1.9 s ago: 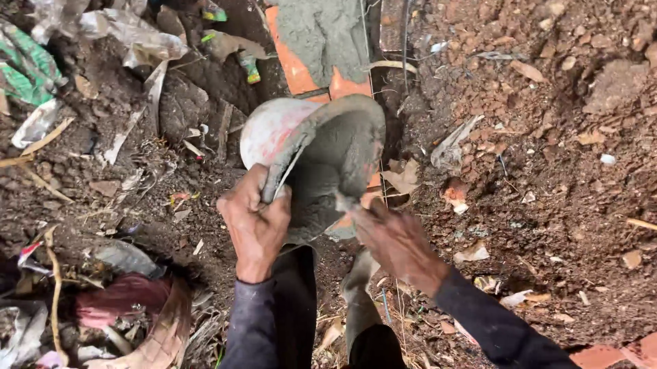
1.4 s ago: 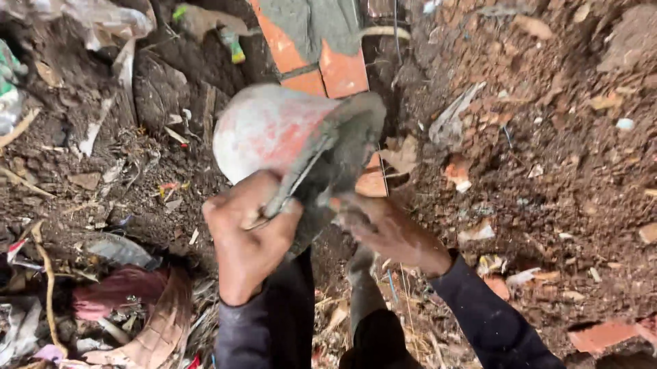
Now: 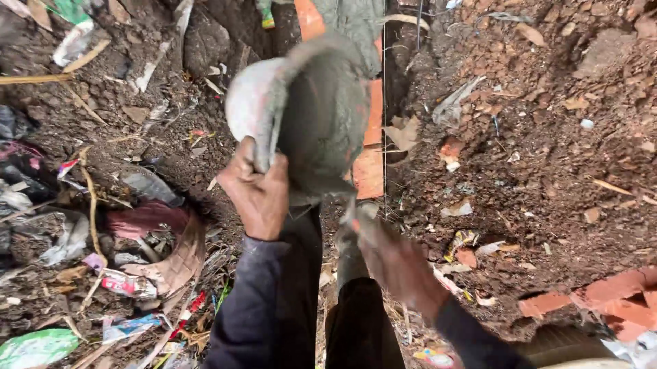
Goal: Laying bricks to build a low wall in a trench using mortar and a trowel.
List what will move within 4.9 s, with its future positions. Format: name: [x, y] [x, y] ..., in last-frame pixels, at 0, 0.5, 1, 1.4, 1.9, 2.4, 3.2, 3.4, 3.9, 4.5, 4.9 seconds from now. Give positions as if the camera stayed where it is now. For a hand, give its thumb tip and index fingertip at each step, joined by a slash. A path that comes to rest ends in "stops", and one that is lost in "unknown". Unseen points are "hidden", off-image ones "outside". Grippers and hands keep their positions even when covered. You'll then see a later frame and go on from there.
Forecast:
worn white and pink mortar bucket: [300, 118] [351, 136] [374, 146] [378, 158] [366, 159] [364, 171] [377, 162] [364, 152] [329, 171] [208, 130] [240, 120]
orange-handled trowel: [351, 208] [390, 195] [370, 189] [368, 201] [393, 174] [393, 178] [368, 182] [394, 182] [333, 212] [348, 39] [372, 136]
left hand: [278, 154]/[260, 168] [312, 170]/[290, 184] [303, 175]/[293, 186] [312, 183]/[303, 193] [308, 186]/[305, 187] [305, 208]/[304, 200] [317, 193]/[302, 201] [332, 205]/[319, 207] [314, 211]/[300, 214] [194, 160]/[177, 190] [196, 160]/[187, 166]
right hand: [367, 239]/[360, 211] [404, 222]/[400, 223] [390, 237]/[383, 201] [390, 250]/[389, 220] [405, 212]/[406, 193] [402, 212]/[409, 178] [385, 221]/[387, 197] [404, 216]/[406, 186] [359, 223]/[339, 222] [341, 74]/[348, 65] [375, 162]/[374, 138]

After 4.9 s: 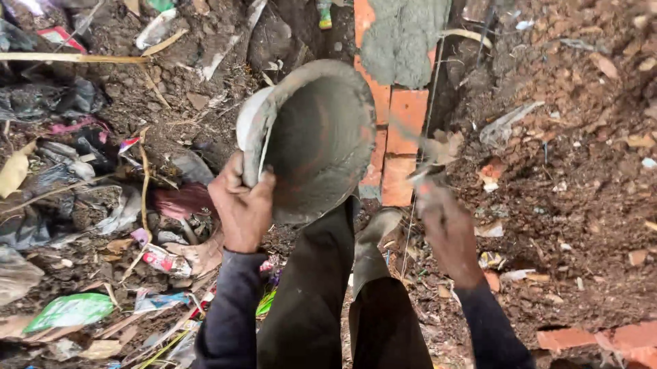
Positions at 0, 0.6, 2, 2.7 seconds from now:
worn white and pink mortar bucket: [308, 140] [348, 175] [327, 186] [223, 212]
orange-handled trowel: [421, 167] [359, 178] [351, 213] [364, 20]
left hand: [262, 172]/[254, 177] [298, 199]/[283, 206] [328, 228]/[316, 226] [205, 268]/[192, 274]
right hand: [420, 193]/[422, 169] [377, 215]/[367, 183] [360, 229]/[356, 212] [360, 60]/[382, 27]

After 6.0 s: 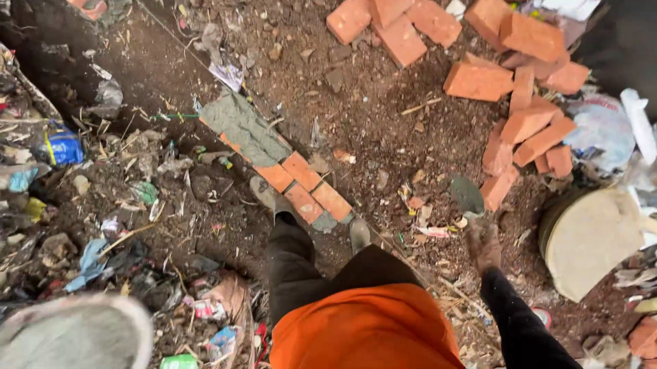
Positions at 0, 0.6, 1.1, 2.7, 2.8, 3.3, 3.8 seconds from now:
orange-handled trowel: [470, 208] [463, 227] [455, 246] [424, 133] stops
white mortar bucket with wire handle: hidden [371, 138] [382, 105] [444, 114] stops
red clay brick: hidden hidden hidden [368, 232] [332, 225] [149, 140] [132, 111]

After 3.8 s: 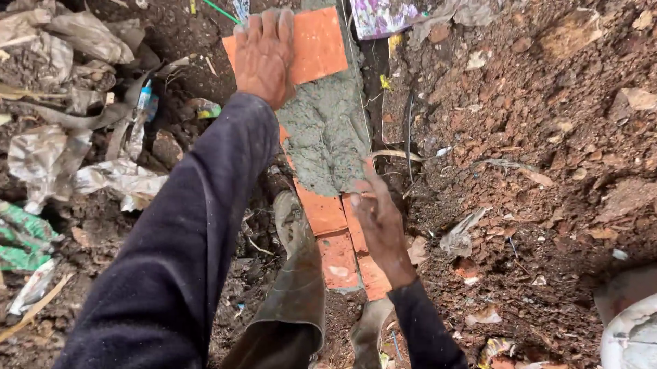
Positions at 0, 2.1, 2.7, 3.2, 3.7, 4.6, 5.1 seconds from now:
red clay brick: [287, 51] [287, 132] stops
red clay brick: hidden hidden hidden outside [350, 266] [300, 191] [311, 182]
left hand: [285, 78]/[281, 9] [319, 282]/[310, 250] [334, 224]/[344, 184] [347, 123]/[352, 86] [322, 182]/[315, 166] [278, 196]/[266, 166] [282, 203]/[308, 172]

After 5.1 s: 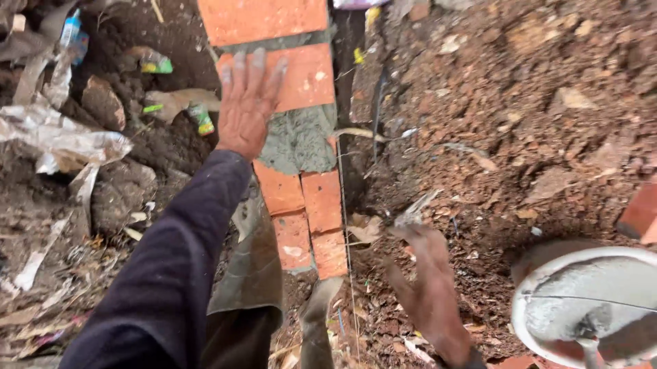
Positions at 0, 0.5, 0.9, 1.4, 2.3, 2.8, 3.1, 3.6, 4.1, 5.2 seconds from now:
orange-handled trowel: [588, 341] [588, 341] [588, 341] [588, 341] [588, 341] [588, 341] [588, 341] [588, 341] [588, 341] outside
white mortar bucket with wire handle: [592, 310] [592, 310] [592, 310] [592, 310] [592, 310] [592, 310] [592, 310] [592, 310] [592, 310] outside
red clay brick: hidden hidden hidden hidden [269, 158] [268, 157] [278, 176] stops
left hand: [253, 103]/[281, 63] [290, 120]/[316, 89] [274, 126]/[310, 98] [283, 137]/[300, 100] [247, 171]/[231, 153] [253, 169]/[231, 146] [280, 185]/[295, 166] [287, 184]/[308, 165] [304, 182]/[313, 167] outside
right hand: [384, 260]/[392, 234] outside [552, 251]/[584, 217] unknown

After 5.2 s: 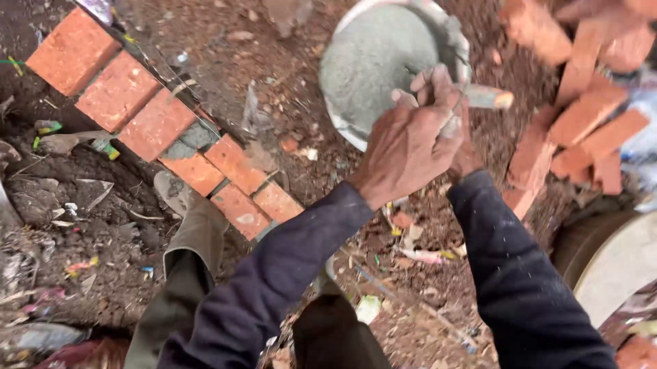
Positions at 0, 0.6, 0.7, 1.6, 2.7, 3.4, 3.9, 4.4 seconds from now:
orange-handled trowel: [457, 94] [351, 279] [346, 290] [340, 272] [331, 281] [321, 245] [284, 153] [343, 276]
white mortar bucket with wire handle: [393, 74] [304, 274] [298, 292] [271, 281] stops
left hand: [456, 130]/[443, 132] [342, 305]/[340, 299] [339, 324]/[334, 320] [313, 315]/[303, 309] [258, 285]/[246, 281] [247, 283]/[234, 275] [229, 232]/[226, 222] [275, 283]/[273, 280]
right hand: [435, 83]/[424, 95] [374, 286]/[384, 265] [369, 296]/[374, 276] [314, 283]/[316, 268] [310, 297]/[315, 292] [308, 270]/[304, 271] [261, 203]/[261, 192] [323, 290]/[319, 285]

